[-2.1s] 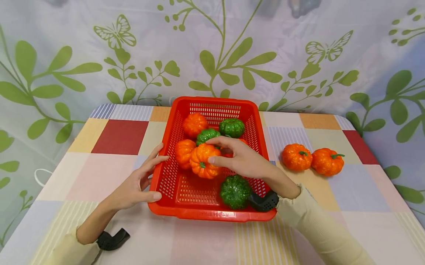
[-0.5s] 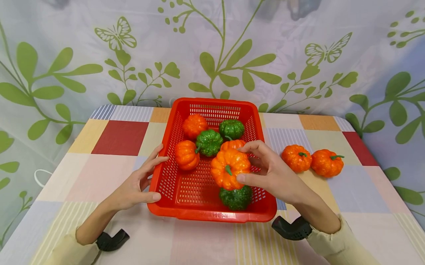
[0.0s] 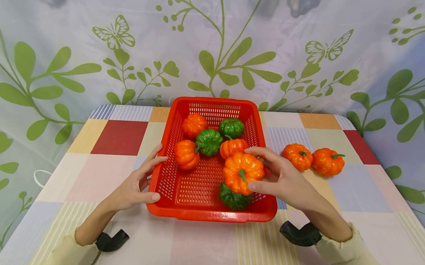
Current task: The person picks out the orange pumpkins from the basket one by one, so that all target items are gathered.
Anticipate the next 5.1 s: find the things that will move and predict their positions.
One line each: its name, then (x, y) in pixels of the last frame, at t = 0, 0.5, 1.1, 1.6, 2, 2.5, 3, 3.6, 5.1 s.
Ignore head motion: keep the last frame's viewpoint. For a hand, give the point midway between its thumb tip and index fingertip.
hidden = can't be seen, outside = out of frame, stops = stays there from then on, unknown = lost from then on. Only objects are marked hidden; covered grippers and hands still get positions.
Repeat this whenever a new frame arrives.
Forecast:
orange toy pumpkin: (243, 173) (257, 182) (272, 190) (277, 195) (287, 195) (299, 190) (304, 187) stops
right hand: (249, 169) (266, 177) (281, 187) (290, 191) (306, 192) (314, 187) (318, 184) stops

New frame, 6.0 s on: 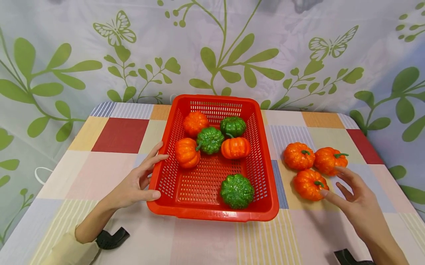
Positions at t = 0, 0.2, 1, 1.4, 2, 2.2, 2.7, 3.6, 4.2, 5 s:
orange toy pumpkin: (235, 148) (235, 148) (235, 148) (235, 148) (235, 148) (235, 148) (235, 148) (234, 149) (229, 152) (227, 154)
right hand: (331, 179) (334, 177) (307, 165) (280, 156) (239, 139) (233, 138) (222, 140) (226, 139) (228, 148) (226, 150)

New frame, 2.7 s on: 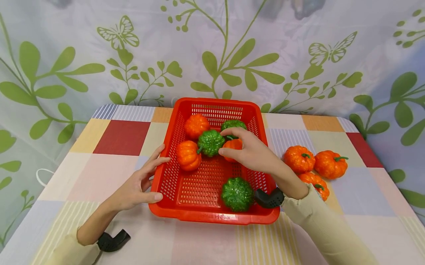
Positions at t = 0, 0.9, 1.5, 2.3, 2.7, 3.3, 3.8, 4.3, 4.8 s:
orange toy pumpkin: (234, 150) (234, 152) (230, 155) (228, 157) (228, 157) (222, 157) (217, 156) (221, 154) (234, 161)
right hand: (223, 143) (227, 142) (229, 151) (227, 153) (225, 152) (223, 151) (222, 149) (227, 152) (241, 160)

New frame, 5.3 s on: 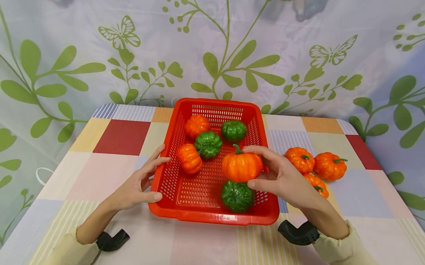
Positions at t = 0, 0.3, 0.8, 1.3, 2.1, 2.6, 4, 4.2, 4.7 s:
orange toy pumpkin: (242, 166) (250, 170) (256, 174) (262, 181) (288, 189) (313, 186) (349, 190) stops
right hand: (247, 167) (255, 169) (260, 172) (268, 177) (299, 191) (323, 190) (358, 192) stops

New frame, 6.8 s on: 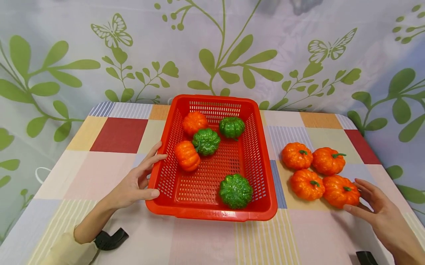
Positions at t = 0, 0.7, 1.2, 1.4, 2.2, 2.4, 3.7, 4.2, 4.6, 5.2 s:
orange toy pumpkin: (187, 156) (187, 156) (187, 156) (187, 156) (187, 156) (187, 156) (191, 164) stops
right hand: (353, 189) (375, 181) (341, 170) (325, 165) (234, 142) (214, 141) (186, 161) (188, 163) (188, 163) (189, 159)

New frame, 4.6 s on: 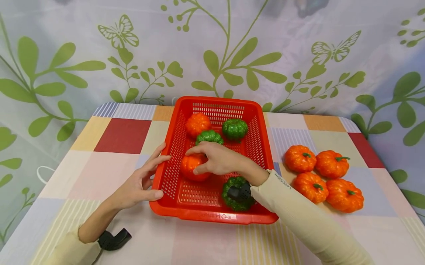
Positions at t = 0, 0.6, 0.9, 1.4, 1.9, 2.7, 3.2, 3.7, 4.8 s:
orange toy pumpkin: (195, 167) (194, 165) (193, 164) (191, 163) (192, 161) (210, 164) (230, 178) (246, 190) (286, 201)
right hand: (191, 165) (193, 160) (195, 158) (195, 160) (195, 160) (215, 163) (233, 182) (251, 192) (298, 207)

